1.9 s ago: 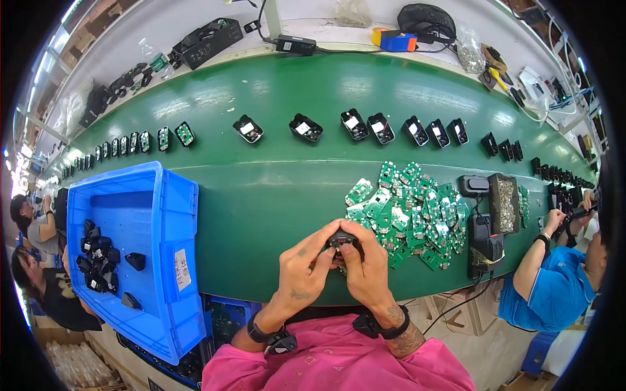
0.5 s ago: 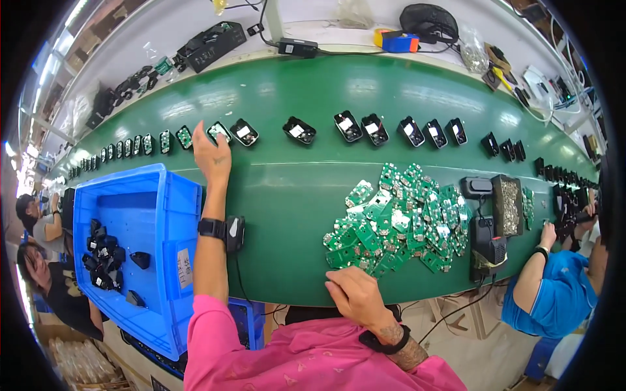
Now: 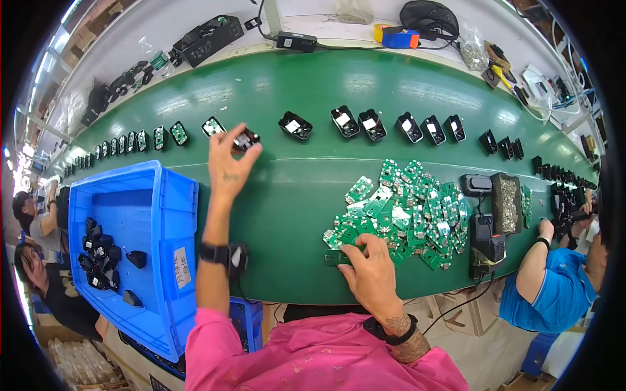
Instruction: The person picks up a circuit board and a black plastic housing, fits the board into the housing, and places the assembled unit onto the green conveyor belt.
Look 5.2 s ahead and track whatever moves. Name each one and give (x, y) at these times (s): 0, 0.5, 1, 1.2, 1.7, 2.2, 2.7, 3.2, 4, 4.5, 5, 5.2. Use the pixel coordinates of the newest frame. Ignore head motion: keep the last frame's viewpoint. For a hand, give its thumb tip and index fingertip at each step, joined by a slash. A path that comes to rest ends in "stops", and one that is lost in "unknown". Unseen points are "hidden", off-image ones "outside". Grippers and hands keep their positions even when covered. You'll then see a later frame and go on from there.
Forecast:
black plastic housing: (246, 140) (319, 236) (330, 245) (335, 246) (337, 242) (341, 246) (345, 250) (346, 251) (342, 241) stops
green circuit board: hidden (356, 249) (344, 246) (341, 250) (339, 250) (338, 252) (342, 263) (345, 258) (349, 251) (341, 256) (341, 246) (343, 242)
left hand: (256, 149)/(243, 127) (318, 243)/(332, 243) (337, 256)/(341, 247) (349, 269)/(339, 237) (340, 263)/(329, 226) (331, 258)/(330, 223) (334, 263)/(343, 228) (341, 263)/(362, 236) (345, 264)/(337, 219) (339, 251)/(343, 224) (334, 249)/(331, 221) (333, 241)/(332, 220)
right hand: (346, 263)/(347, 245) (364, 254)/(366, 243) (352, 249)/(355, 226) (348, 251)/(351, 233) (344, 256)/(355, 249) (345, 257)/(341, 252) (351, 273)/(353, 271) (355, 272)/(359, 270) (356, 255)/(356, 264) (349, 260)/(353, 270) (351, 250)/(360, 261) (352, 246)/(357, 231)

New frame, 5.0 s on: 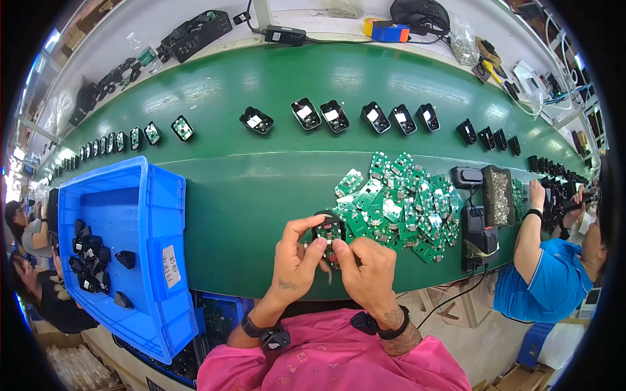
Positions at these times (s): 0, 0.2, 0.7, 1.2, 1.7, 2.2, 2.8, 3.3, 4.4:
black plastic housing: (330, 233) (331, 231) (323, 231) (207, 123) (194, 124) stops
green circuit board: (329, 239) (331, 236) (323, 234) (207, 122) (194, 123) stops
black plastic housing: (306, 113) (306, 113) (306, 113) (306, 113) (293, 108) (273, 197) (308, 217) (309, 209) (323, 217)
green circuit board: hidden hidden hidden hidden hidden hidden (349, 187) (330, 223) (320, 226)
left hand: (322, 243)/(318, 215) (321, 235)/(319, 213) (316, 231)/(316, 214) (202, 124)/(198, 116) (299, 127)/(277, 98) (281, 211)/(267, 184) (314, 226)/(310, 218) (324, 232)/(320, 224) (319, 231)/(315, 198)
right hand: (340, 243)/(349, 254) (341, 240)/(345, 224) (331, 236)/(330, 204) (344, 244)/(345, 223) (362, 235)/(365, 222) (346, 197)/(361, 172) (356, 176)/(355, 185) (337, 204)/(335, 212) (322, 229)/(324, 223)

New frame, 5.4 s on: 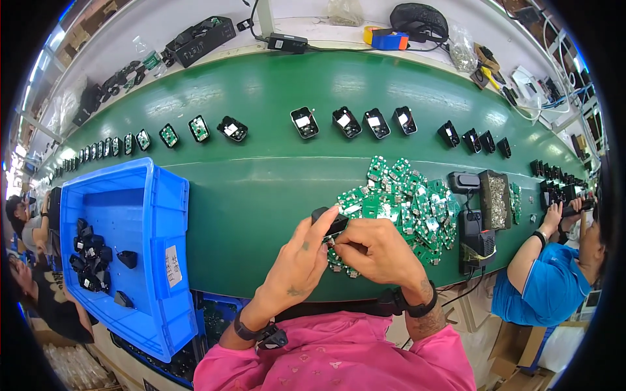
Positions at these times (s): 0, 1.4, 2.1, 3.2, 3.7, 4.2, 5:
black plastic housing: (331, 223) (317, 230) (327, 224) (335, 225) (333, 230) (330, 229) (245, 126)
green circuit board: (330, 240) (323, 246) (327, 234) (335, 228) (333, 232) (330, 230) (245, 125)
left hand: (322, 247)/(334, 207) (332, 249)/(335, 215) (325, 236)/(323, 204) (324, 227)/(327, 204) (325, 229)/(331, 210) (325, 227)/(331, 211) (245, 127)/(243, 119)
right hand: (342, 249)/(343, 247) (345, 232)/(346, 234) (338, 235)/(341, 246) (338, 229)/(336, 205) (342, 236)/(336, 209) (345, 232)/(336, 206) (352, 229)/(352, 212)

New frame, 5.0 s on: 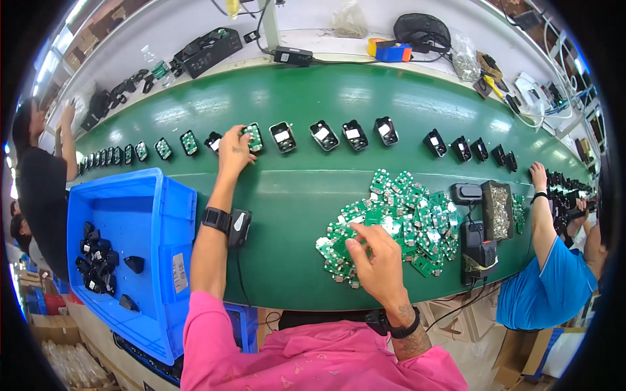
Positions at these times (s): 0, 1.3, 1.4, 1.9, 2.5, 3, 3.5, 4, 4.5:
black plastic housing: (283, 137) (328, 234) (328, 231) (334, 235) (335, 236) (345, 242) (342, 237) (351, 243) (352, 242)
green circuit board: hidden (345, 238) (343, 240) (350, 240) (342, 240) (339, 247) (338, 244) (342, 247) (344, 253)
left hand: (253, 139)/(251, 131) (336, 257)/(333, 224) (335, 253)/(333, 231) (336, 246)/(338, 240) (336, 247)/(336, 241) (352, 266)/(337, 221) (338, 251)/(334, 222) (343, 254)/(342, 226) (338, 256)/(340, 221)
right hand: (355, 241)/(356, 225) (342, 241)/(336, 218) (336, 252)/(337, 222) (361, 232)/(354, 222) (355, 237)/(353, 231) (351, 242)/(353, 236) (356, 239)/(358, 234) (353, 246)/(347, 242) (355, 257)/(358, 256)

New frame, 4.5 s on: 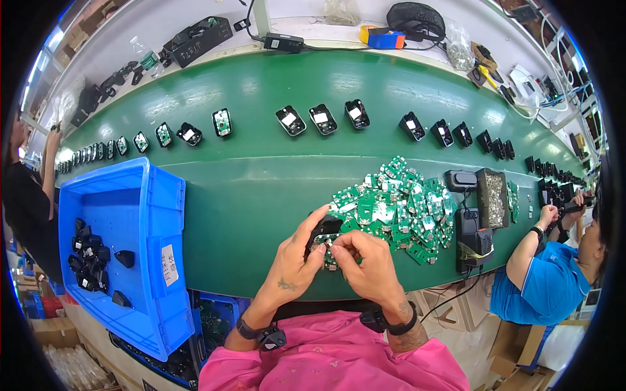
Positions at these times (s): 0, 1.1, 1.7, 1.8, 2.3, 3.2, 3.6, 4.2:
black plastic housing: (327, 231) (321, 230) (320, 243) (327, 247) (333, 234) (357, 226) stops
green circuit board: (326, 242) (328, 243) (324, 252) (331, 252) (344, 247) (360, 243) (359, 237) (358, 234)
left hand: (320, 246)/(320, 209) (320, 252)/(326, 216) (328, 262)/(320, 224) (330, 267)/(325, 226) (329, 256)/(325, 220) (337, 243)/(343, 210) (341, 242)/(343, 216) (340, 237)/(340, 216)
right hand: (337, 246)/(341, 245) (333, 249)/(336, 248) (341, 246)/(339, 242) (345, 243)/(344, 241) (354, 245)/(354, 252) (358, 244)/(360, 251) (359, 236)/(362, 237) (353, 231)/(351, 212)

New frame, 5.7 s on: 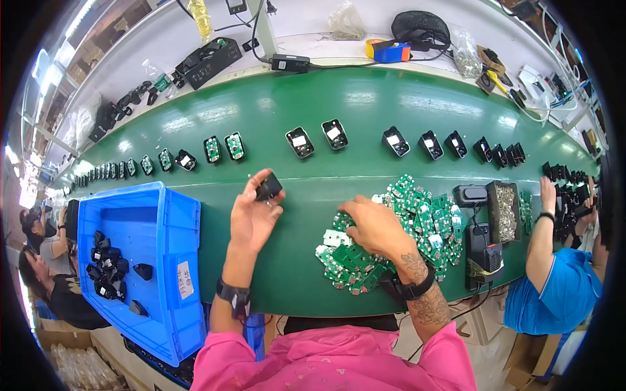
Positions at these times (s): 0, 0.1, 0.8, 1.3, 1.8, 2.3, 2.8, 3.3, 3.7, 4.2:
black plastic housing: (268, 187) (273, 203) (324, 244) (330, 252) (334, 245) (334, 242) (336, 242) (353, 251) (356, 250) (360, 254)
green circuit board: hidden hidden (338, 243) (335, 250) (336, 254) (335, 253) (337, 254) (350, 267) (352, 266) (362, 261)
left hand: (255, 192)/(266, 173) (257, 209)/(270, 192) (330, 252)/(337, 243) (347, 269)/(330, 229) (333, 258)/(331, 227) (331, 255)/(326, 223) (338, 260)/(327, 224) (349, 273)/(351, 231) (350, 271)/(352, 232) (356, 271)/(356, 233)
right hand: (354, 230)/(348, 210) (354, 228)/(349, 210) (355, 231)/(349, 230) (349, 248)/(350, 252) (353, 252)/(353, 248) (349, 260)/(342, 256) (354, 262)/(354, 261) (361, 274)/(364, 275) (362, 273)/(363, 271) (370, 264)/(371, 267)

